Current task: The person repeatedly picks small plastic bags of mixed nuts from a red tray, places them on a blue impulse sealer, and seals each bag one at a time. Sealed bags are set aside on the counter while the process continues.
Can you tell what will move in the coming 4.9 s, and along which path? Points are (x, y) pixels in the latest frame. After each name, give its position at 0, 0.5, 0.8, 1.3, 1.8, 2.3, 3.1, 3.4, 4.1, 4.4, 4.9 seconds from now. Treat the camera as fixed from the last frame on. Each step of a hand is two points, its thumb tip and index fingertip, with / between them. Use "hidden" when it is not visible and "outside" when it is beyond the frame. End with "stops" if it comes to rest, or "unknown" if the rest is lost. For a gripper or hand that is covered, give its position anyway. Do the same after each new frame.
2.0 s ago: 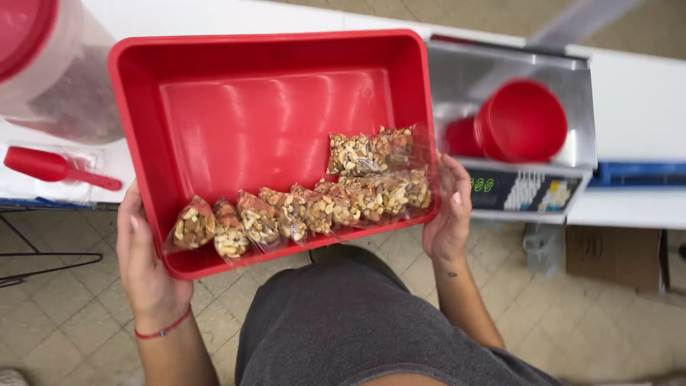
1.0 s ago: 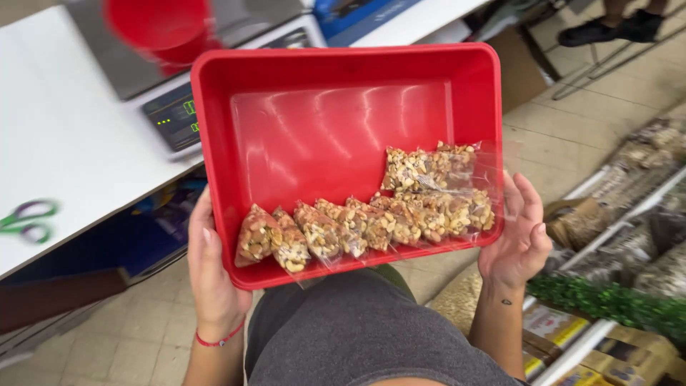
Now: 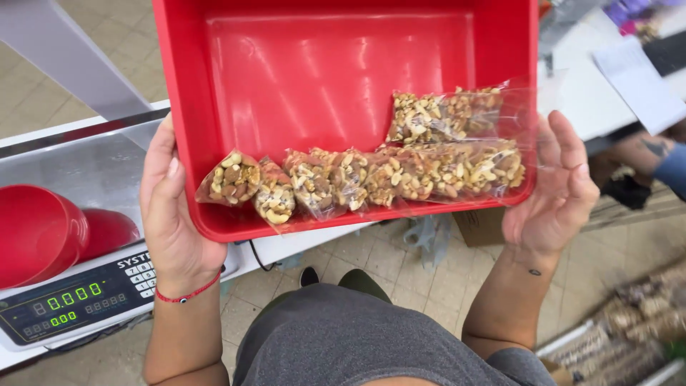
red plastic tray: (352, 91) (359, 96) (363, 75) (357, 93) (373, 112) stops
small bag of mixed nuts: (413, 118) (413, 118) (413, 118) (413, 118) (413, 118) (439, 122) (375, 364) (393, 335) (397, 307) stops
left hand: (180, 162)/(182, 109) (190, 163)/(186, 113) (198, 145)/(185, 101) (228, 151)/(195, 116) (460, 113)/(465, 102) (447, 120)/(439, 115) outside (381, 356)/(378, 360) (394, 316)/(394, 308) (391, 325)/(392, 319) (380, 326)/(381, 325)
right hand: (580, 168)/(554, 117) (584, 178)/(560, 125) (613, 163)/(587, 113) (560, 164)/(552, 120) (620, 235)/(634, 195) (617, 305)/(625, 270) (390, 359)/(390, 329) (401, 330)/(405, 325) (405, 309)/(401, 314) (411, 307)/(407, 306) (421, 308)/(417, 307)

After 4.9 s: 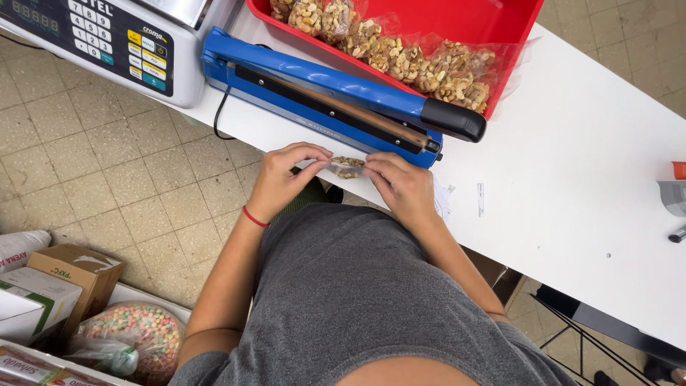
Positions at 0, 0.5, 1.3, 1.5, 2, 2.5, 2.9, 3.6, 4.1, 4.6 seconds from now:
blue impulse sealer: (338, 94) (338, 94) (338, 94) (338, 94) (338, 94) (338, 94) (319, 92) (316, 95) stops
small bag of mixed nuts: (346, 167) (353, 156) (320, 123) (309, 116) stops
left hand: (327, 163)/(329, 161) (350, 167)/(354, 147) (329, 126)/(328, 142) (321, 119)/(319, 137) (314, 114)/(317, 137) (310, 117)/(319, 141) (311, 117)/(310, 138) (310, 114)/(309, 135) stops
right hand: (366, 169)/(363, 167) (371, 132)/(370, 133) (354, 117)/(365, 105) (311, 124)/(296, 79) (305, 142)/(290, 84) (525, 85)/(462, 72) (404, 106)/(403, 99) (396, 111)/(387, 105) stops

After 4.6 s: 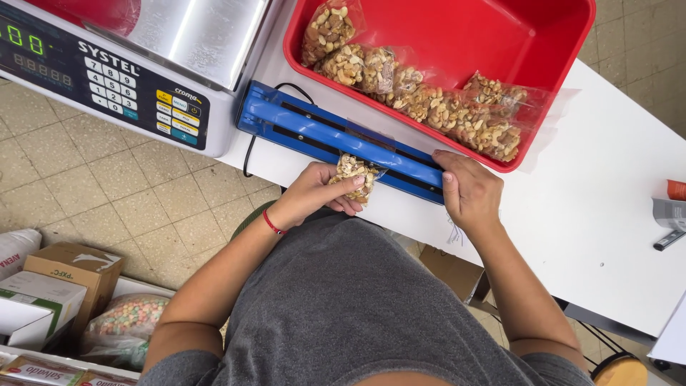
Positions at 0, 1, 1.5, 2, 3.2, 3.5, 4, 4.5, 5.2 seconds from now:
blue impulse sealer: (356, 144) (383, 152) stops
small bag of mixed nuts: (355, 177) (355, 175) (352, 176) (350, 179) (355, 180) (357, 185) (423, 234) (518, 183) (498, 177)
left hand: (366, 182)/(360, 196) (359, 183)/(362, 199) (363, 204)/(356, 200) (361, 215)/(354, 200) (355, 197)/(355, 202) (354, 202)/(358, 206) (416, 267)/(415, 253) (552, 83)/(566, 83) (529, 92)/(528, 96)
right hand: (449, 176)/(434, 160) (631, 222)/(530, 182) (387, 200)/(373, 163) (363, 180)/(350, 151) (392, 155)/(406, 143) (407, 160)/(422, 147) (418, 245)/(432, 220) (522, 184)/(551, 169) (545, 211)/(546, 201)

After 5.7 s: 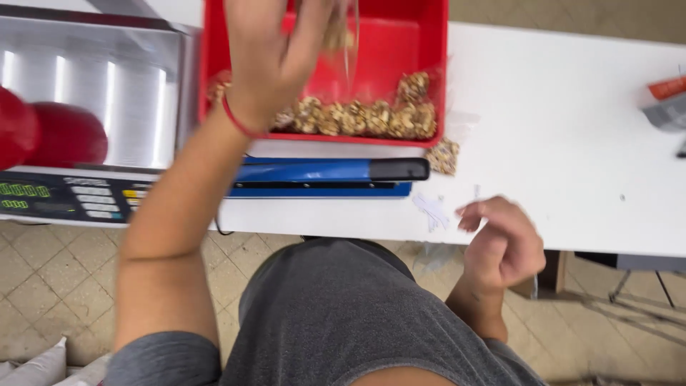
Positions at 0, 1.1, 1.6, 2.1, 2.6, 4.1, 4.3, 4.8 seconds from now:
small bag of mixed nuts: (339, 39) (295, 217) (290, 217) (286, 212) (289, 212) (303, 205) stops
left hand: (300, 13)/(309, 28) (280, 212)/(284, 201) (265, 212)/(266, 209) (250, 211)/(254, 212) (262, 214)/(265, 212) (295, 208)/(308, 209) stops
right hand: (493, 228)/(476, 209) (305, 219)/(296, 210) (298, 216)/(294, 213) (298, 215)/(297, 217) (294, 219)/(292, 215) (300, 219)/(274, 188) (302, 232)/(263, 189) (307, 229)/(279, 180)

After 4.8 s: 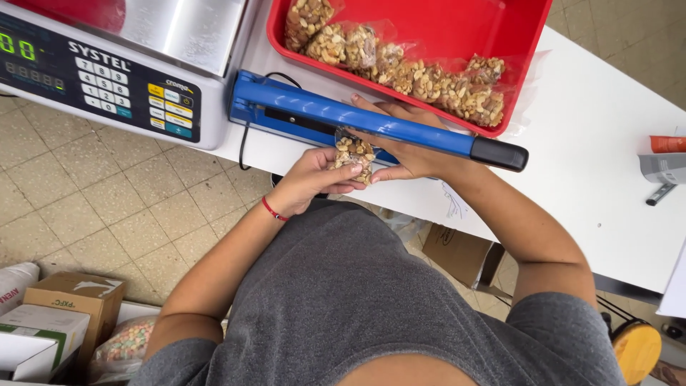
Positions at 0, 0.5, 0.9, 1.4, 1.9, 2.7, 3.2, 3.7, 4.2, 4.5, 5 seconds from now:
blue impulse sealer: (370, 123) (370, 123) (346, 123) (343, 122) (341, 119) (340, 118) (352, 119) (363, 122) stops
left hand: (365, 167)/(362, 166) (359, 167)/(361, 163) (359, 168)/(358, 166) (360, 168)/(356, 167) (359, 163)/(355, 167) (359, 161)/(344, 173) (358, 159)/(341, 175) (358, 155)/(344, 174) (353, 151)/(342, 173) (352, 151)/(344, 172) (353, 148)/(347, 172)
right hand: (369, 186)/(348, 126) (561, 164)/(515, 129) (433, 142)/(431, 127) (425, 145)/(428, 139) (427, 144)/(429, 138) (429, 141)/(430, 139) (477, 145)/(453, 137) (390, 153)/(383, 128) (348, 165)/(327, 126) (404, 163)/(387, 137) (372, 128)/(383, 106)

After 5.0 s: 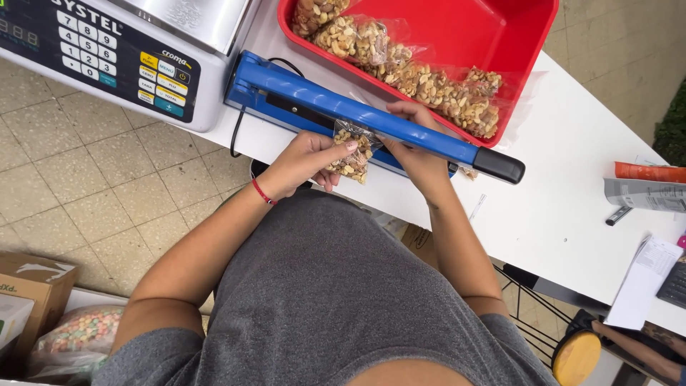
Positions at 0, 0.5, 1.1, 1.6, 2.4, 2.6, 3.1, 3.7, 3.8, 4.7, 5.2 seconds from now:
small bag of mixed nuts: (352, 152) (352, 154) (406, 190) (525, 183) (504, 169) stops
small bag of mixed nuts: (482, 84) (482, 84) (482, 84) (477, 79) (465, 70) (460, 66) (400, 204) (382, 190) (382, 191) (381, 173) (356, 175)
left hand: (358, 146)/(347, 169) (357, 163)/(343, 174) (414, 214)/(404, 211) (564, 111)/(555, 108) unknown
right hand: (377, 128)/(390, 106) (386, 129)/(402, 108) (407, 208)/(414, 190) (546, 180)/(568, 177) (546, 204)/(539, 196) (518, 207)/(509, 200) (405, 222)/(408, 191) (419, 194)/(416, 189) (420, 194)/(416, 187) (420, 187)/(413, 182) (406, 181)/(404, 172)

